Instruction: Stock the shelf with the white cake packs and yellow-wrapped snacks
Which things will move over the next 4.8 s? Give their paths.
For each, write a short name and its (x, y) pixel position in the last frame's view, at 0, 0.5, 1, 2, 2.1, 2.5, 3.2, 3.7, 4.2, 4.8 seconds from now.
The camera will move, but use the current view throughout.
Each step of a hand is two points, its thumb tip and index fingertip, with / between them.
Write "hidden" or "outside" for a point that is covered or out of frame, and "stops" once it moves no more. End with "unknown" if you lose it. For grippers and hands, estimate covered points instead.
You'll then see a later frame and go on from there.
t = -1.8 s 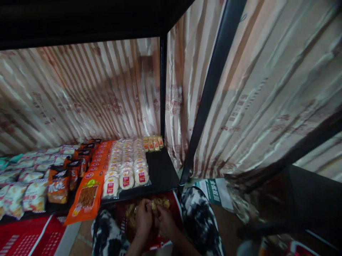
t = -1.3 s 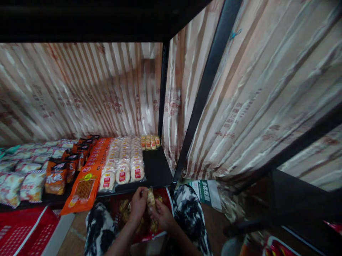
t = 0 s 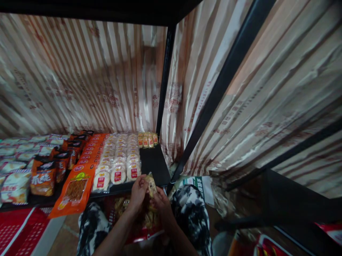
yellow-wrapped snack with red label: (152, 187) (149, 184) (149, 181) (147, 176) (146, 177) (148, 171) (156, 161) (158, 151) (155, 149) (155, 148)
left hand: (150, 179)/(147, 176) (146, 185)/(142, 177) (148, 189)/(145, 183) (147, 182)/(145, 183) (146, 181)/(144, 181) (146, 171)/(144, 173) (152, 160)/(151, 156) (155, 155)/(157, 152) (155, 149)/(152, 145) (152, 151)/(151, 146)
right hand: (153, 190)/(152, 187) (156, 187)/(156, 185) (154, 176)/(155, 173) (152, 173)/(155, 168) (152, 174)/(155, 167) (152, 180)/(151, 170) (155, 166)/(156, 160) (158, 158)/(159, 152) (157, 156)/(159, 148) unknown

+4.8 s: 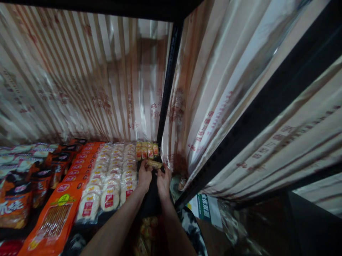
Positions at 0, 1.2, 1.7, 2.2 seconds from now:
yellow-wrapped snack with red label: (154, 164) (155, 167) (159, 162) (158, 156)
left hand: (151, 168)/(150, 161) (152, 174)/(152, 169) (155, 170)/(156, 165) (156, 163)/(156, 160)

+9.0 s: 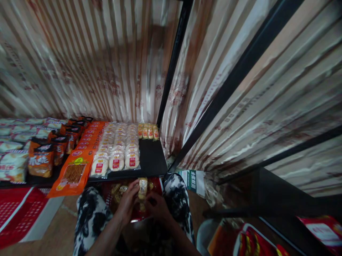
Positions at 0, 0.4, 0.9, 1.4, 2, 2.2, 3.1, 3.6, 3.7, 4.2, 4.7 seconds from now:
yellow-wrapped snack with red label: (143, 188) (145, 184) (146, 181) (148, 177) (149, 174) (149, 174) (149, 171) (150, 169) (149, 168) (148, 164) (152, 157)
left hand: (141, 186)/(141, 180) (145, 182)/(142, 178) (146, 177)/(143, 175) unknown
right hand: (146, 201)/(145, 203) (147, 199)/(147, 201) (147, 196)/(147, 198) (151, 187)/(152, 185) (150, 183)/(150, 175) (150, 182)/(150, 174) (155, 175)/(153, 169) (156, 171)/(153, 165) (156, 170)/(153, 164) (156, 166)/(155, 158) (152, 160)/(154, 156)

